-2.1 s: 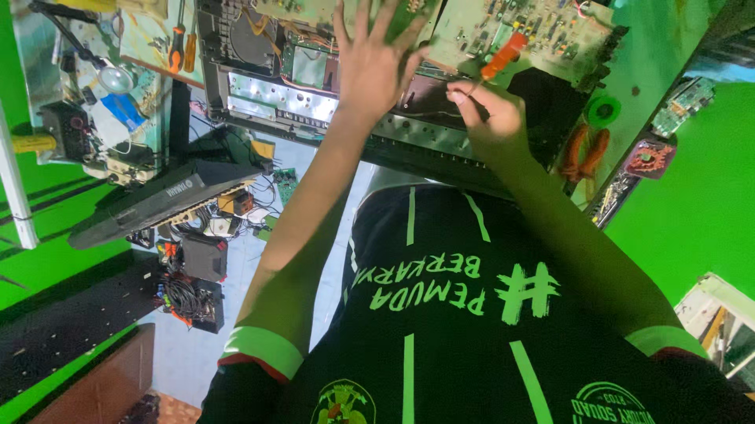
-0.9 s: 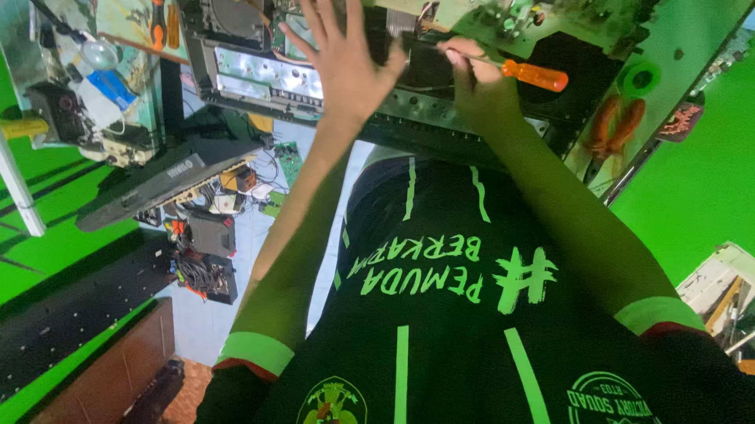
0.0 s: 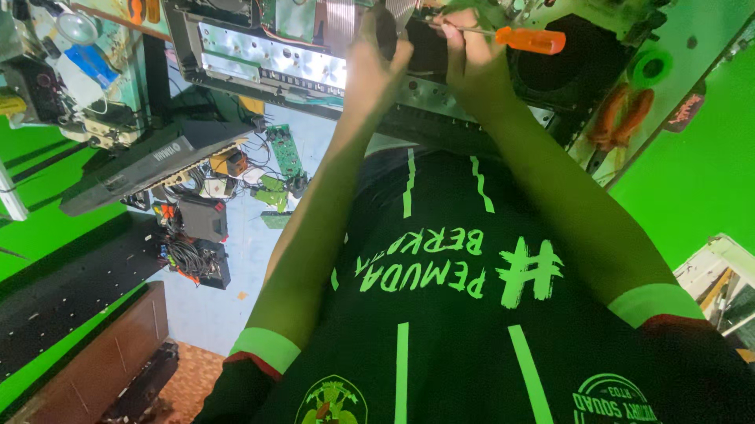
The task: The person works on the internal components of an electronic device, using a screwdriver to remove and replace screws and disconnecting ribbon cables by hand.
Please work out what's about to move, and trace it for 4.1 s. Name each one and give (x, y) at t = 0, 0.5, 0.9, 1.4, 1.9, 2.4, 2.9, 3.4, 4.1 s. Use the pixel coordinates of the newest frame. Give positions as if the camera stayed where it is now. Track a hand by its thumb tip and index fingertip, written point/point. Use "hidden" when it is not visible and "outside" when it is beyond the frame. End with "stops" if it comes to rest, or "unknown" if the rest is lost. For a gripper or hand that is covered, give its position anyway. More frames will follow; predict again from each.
orange-handled screwdriver: (498, 35) (500, 32) (487, 32) (486, 26) (481, 26) (490, 25) (491, 34) (488, 31) (413, 83)
left hand: (409, 38)/outside (410, 40)/outside (412, 40)/outside (413, 38)/(392, 5) (415, 27)/(397, 8) (408, 29)/(395, 12) (410, 28)/(393, 15) (409, 29)/(396, 16) (404, 41)/(397, 25)
right hand: (451, 27)/(443, 24) (450, 26)/(444, 23) (446, 26)/(442, 23) (445, 25)/(441, 21) (437, 26)/(434, 24) (446, 24)/(441, 18) (447, 27)/(444, 19) (445, 27)/(440, 19) (461, 129)/(459, 115)

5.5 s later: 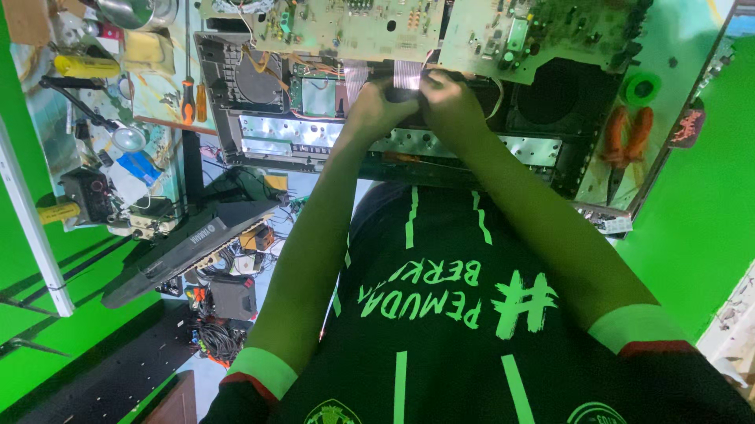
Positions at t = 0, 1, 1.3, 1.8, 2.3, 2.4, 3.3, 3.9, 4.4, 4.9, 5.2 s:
orange-handled screwdriver: (420, 160) (420, 160) (420, 160) (420, 160) (420, 160) (420, 160) (420, 160) (420, 160) (427, 145) (436, 127) (464, 114)
left hand: (416, 107)/(409, 88) (412, 111)/(401, 88) (413, 109)/(397, 86) (410, 109)/(401, 97) (403, 106)/(401, 105) (403, 105)/(400, 105) (403, 106)/(398, 108) (399, 108)/(396, 104) (381, 152)/(379, 152) (422, 146)/(424, 131) (402, 121)/(371, 91)
right hand: (427, 98)/(418, 82) (430, 112)/(418, 96) (431, 113)/(417, 96) (430, 111)/(424, 84) (429, 112)/(416, 94) (429, 111)/(416, 95) (431, 111)/(416, 95) (427, 145)/(431, 134) (420, 167)/(425, 151) (424, 140)/(424, 128) (424, 115)/(418, 109)

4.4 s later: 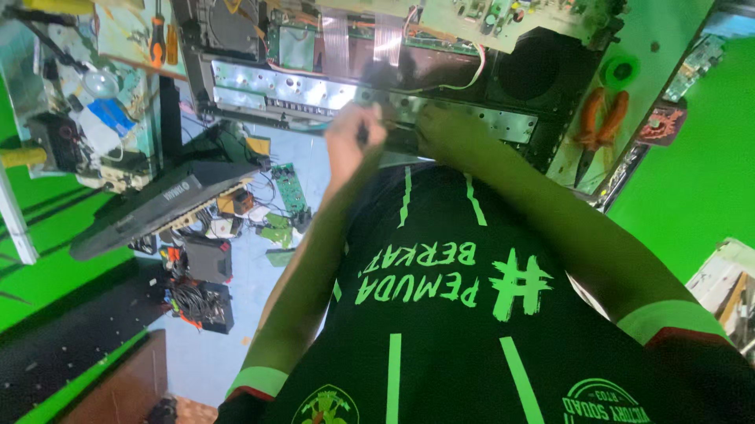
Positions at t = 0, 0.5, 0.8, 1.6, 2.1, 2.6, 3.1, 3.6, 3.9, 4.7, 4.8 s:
orange-handled screwdriver: (423, 116) (440, 94) (473, 82) (482, 59) (492, 45) (486, 51) (471, 34) (464, 46) (476, 43) stops
left hand: (377, 118)/(375, 118) (422, 116)/(425, 99) (403, 86)/(373, 47) (407, 80)/(405, 57) (405, 71)/(361, 37) (400, 66)/(388, 47) (384, 60)/(376, 59) (383, 52)/(374, 46) (385, 50)/(376, 40) (387, 47)/(380, 41) unknown
right hand: (417, 140)/(423, 124) (425, 109)/(426, 95) (428, 81)/(422, 73) (432, 64)/(427, 58) (424, 62)/(420, 53) (412, 54)/(409, 50) (404, 52)/(398, 44) stops

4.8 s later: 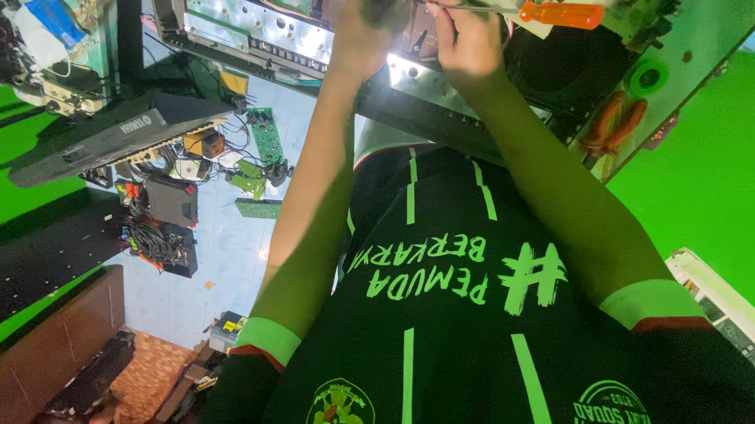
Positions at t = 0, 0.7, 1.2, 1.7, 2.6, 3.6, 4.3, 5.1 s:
orange-handled screwdriver: (521, 12) (511, 22) (488, 27) outside outside outside (578, 16) outside
right hand: (435, 9)/(427, 2) (434, 13)/(427, 6) (427, 15)/(420, 10) (420, 1)/outside (481, 5)/outside (580, 11)/outside (610, 29)/outside outside

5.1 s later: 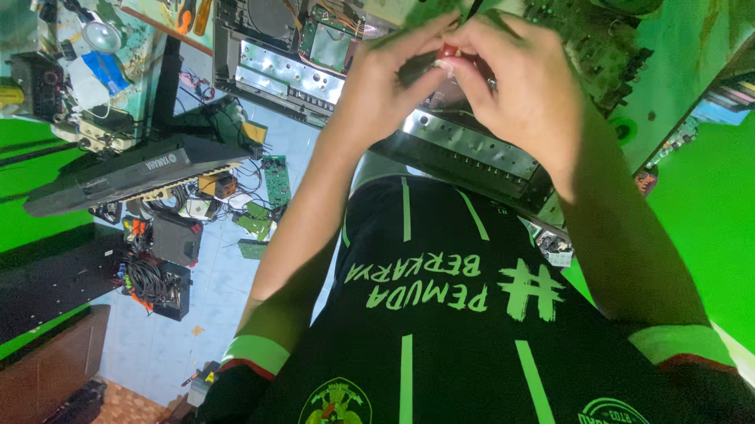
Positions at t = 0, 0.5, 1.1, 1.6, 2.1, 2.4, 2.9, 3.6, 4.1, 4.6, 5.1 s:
orange-handled screwdriver: (447, 52) (441, 60) (433, 70) (438, 49) (434, 50) (431, 59) (430, 51) (425, 66) (425, 52) (440, 48) (434, 52)
left hand: (448, 66)/(449, 30) (446, 75)/(447, 39) (434, 76)/(435, 46) (439, 63)/(434, 28) (443, 61)/(449, 35) (431, 69)/(440, 41) (432, 65)/(435, 44) (429, 78)/(436, 53) (430, 63)/(433, 40) (439, 62)/(446, 34) (443, 65)/(442, 36)
right hand: (448, 64)/(455, 49) (440, 68)/(446, 39) (428, 76)/(432, 49) (441, 55)/(445, 35) (441, 52)/(434, 20) (425, 64)/(418, 32) (421, 56)/(421, 24) (420, 73)/(416, 46) (428, 57)/(426, 36) (440, 58)/(432, 27) (454, 47)/(441, 29)

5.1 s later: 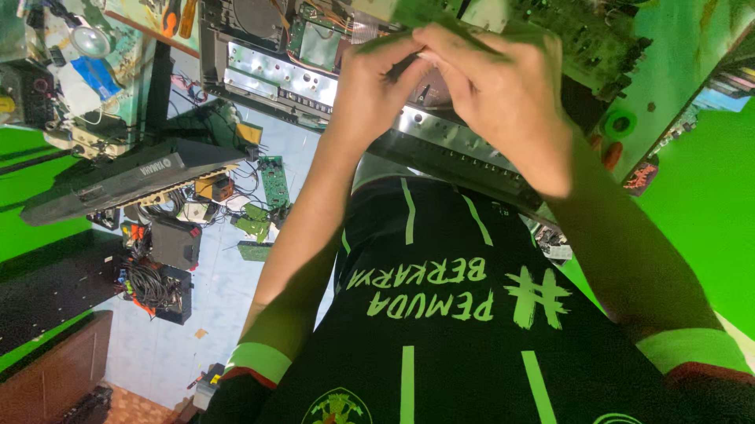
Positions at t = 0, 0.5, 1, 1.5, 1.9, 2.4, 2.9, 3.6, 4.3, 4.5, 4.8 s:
orange-handled screwdriver: (426, 54) (424, 52) (405, 98) (435, 123) (457, 142) (482, 162) (482, 162) hidden hidden hidden hidden
left hand: (435, 65)/(434, 37) (431, 60)/(430, 32) (364, 74)/(356, 50) (399, 87)/(405, 54) (428, 86)/(441, 62) (442, 103)/(440, 83) (440, 105)/(443, 79) (447, 149)/(464, 136) (487, 170)/(518, 158) (491, 171)/(525, 160) (495, 172)/(531, 161)
right hand: (445, 49)/(431, 33) (430, 56)/(428, 20) (461, 125)/(450, 115) (471, 163)/(470, 150) (488, 144)/(494, 132) (511, 95)/(521, 87) (507, 107)/(521, 95) (486, 177)/(502, 165) (516, 160)/(544, 172) (522, 163)/(549, 173) (526, 161)/(567, 165)

